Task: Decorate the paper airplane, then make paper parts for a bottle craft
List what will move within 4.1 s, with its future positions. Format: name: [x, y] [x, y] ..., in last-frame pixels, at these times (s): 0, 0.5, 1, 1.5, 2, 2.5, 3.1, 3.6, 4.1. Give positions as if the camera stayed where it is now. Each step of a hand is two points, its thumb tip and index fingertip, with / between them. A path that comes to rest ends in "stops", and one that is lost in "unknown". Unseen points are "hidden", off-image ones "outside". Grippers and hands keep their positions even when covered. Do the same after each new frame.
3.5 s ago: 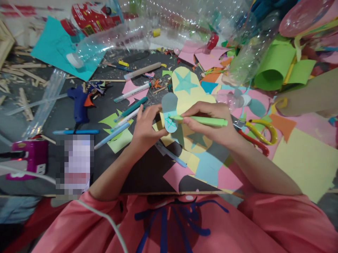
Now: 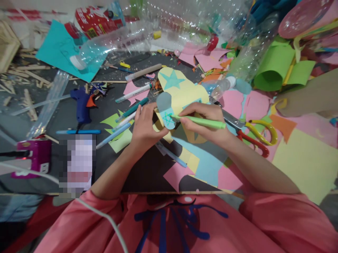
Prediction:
bottle airplane with yellow paper wings: [185, 100] [184, 101] [183, 101] [186, 106] [189, 106] stops
light green marker: [200, 121] [200, 122] [200, 121] [234, 110] [200, 123] [197, 127] [197, 126] [198, 125] [204, 123]
right hand: [179, 119]/[180, 124] [179, 120]/[180, 124] [180, 120]/[180, 125] [207, 101]/[203, 105] [177, 125]/[175, 126] [175, 128]/[174, 130] [176, 127]/[175, 130] [176, 125]/[175, 129] [181, 122]/[179, 125]

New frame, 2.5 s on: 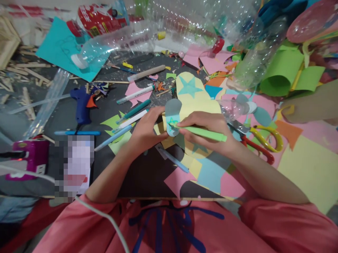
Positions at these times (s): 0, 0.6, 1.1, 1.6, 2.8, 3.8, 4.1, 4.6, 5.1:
light green marker: [202, 132] [202, 131] [203, 130] [210, 128] [203, 129] stops
right hand: [179, 132]/[177, 134] [180, 132]/[178, 134] [180, 129]/[179, 133] [185, 126]/[183, 129] [182, 129]/[179, 132] [182, 127]/[181, 131] stops

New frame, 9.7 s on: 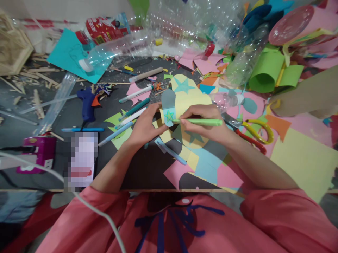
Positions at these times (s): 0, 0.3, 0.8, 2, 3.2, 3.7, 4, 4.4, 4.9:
bottle airplane with yellow paper wings: [187, 105] [187, 105] [187, 105] [170, 73] [184, 84] [163, 118] [163, 119] [162, 117] [161, 115]
light green marker: [199, 122] [200, 121] [200, 121] [208, 103] [229, 96] [195, 109] [199, 103] [200, 102] [260, 87]
left hand: [168, 124]/[166, 106] [168, 124]/[166, 106] [168, 124]/[165, 106] [161, 115]/[140, 96] [137, 99]/[138, 105] [143, 116]/[152, 113] [165, 120]/[168, 115] [161, 118]/[165, 113] [160, 116]/[162, 112]
right hand: [179, 122]/[183, 127] [179, 121]/[182, 126] [179, 120]/[182, 126] [186, 108]/[189, 80] [208, 107]/[199, 83] [185, 132]/[174, 100] [189, 120]/[178, 95] [184, 106]/[181, 96] [238, 82]/[218, 87]

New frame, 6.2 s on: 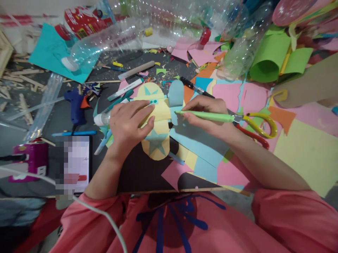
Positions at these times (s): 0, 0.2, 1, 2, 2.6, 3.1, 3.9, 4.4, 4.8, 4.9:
light green marker: [207, 115] [210, 115] [225, 115] [203, 120] [213, 119] [213, 120] [206, 129] [212, 118] [205, 117] [205, 118]
right hand: [181, 116]/[184, 119] [181, 114]/[187, 119] [195, 106]/[201, 118] [182, 117]/[183, 120] [193, 111]/[195, 120] [191, 114]/[193, 122] [186, 121]/[186, 129] [190, 111]/[191, 117] [185, 113]/[186, 116] [185, 114]/[186, 116]

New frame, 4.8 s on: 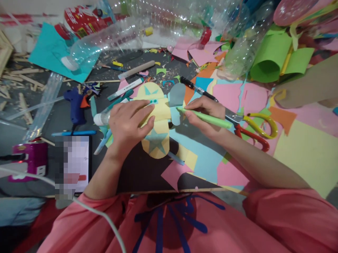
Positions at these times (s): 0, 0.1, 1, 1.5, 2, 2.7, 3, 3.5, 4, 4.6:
light green marker: [205, 117] [205, 118] [202, 129] [213, 124] [205, 120] [210, 127] [210, 127] [200, 128] [200, 128] [207, 132]
right hand: [185, 113]/[186, 116] [185, 113]/[186, 116] [183, 123]/[184, 128] [193, 117]/[192, 121] [186, 113]/[187, 118] [189, 118]/[194, 127] [189, 119]/[193, 129] [182, 123]/[182, 125] [183, 122]/[183, 125] [190, 120]/[192, 130]

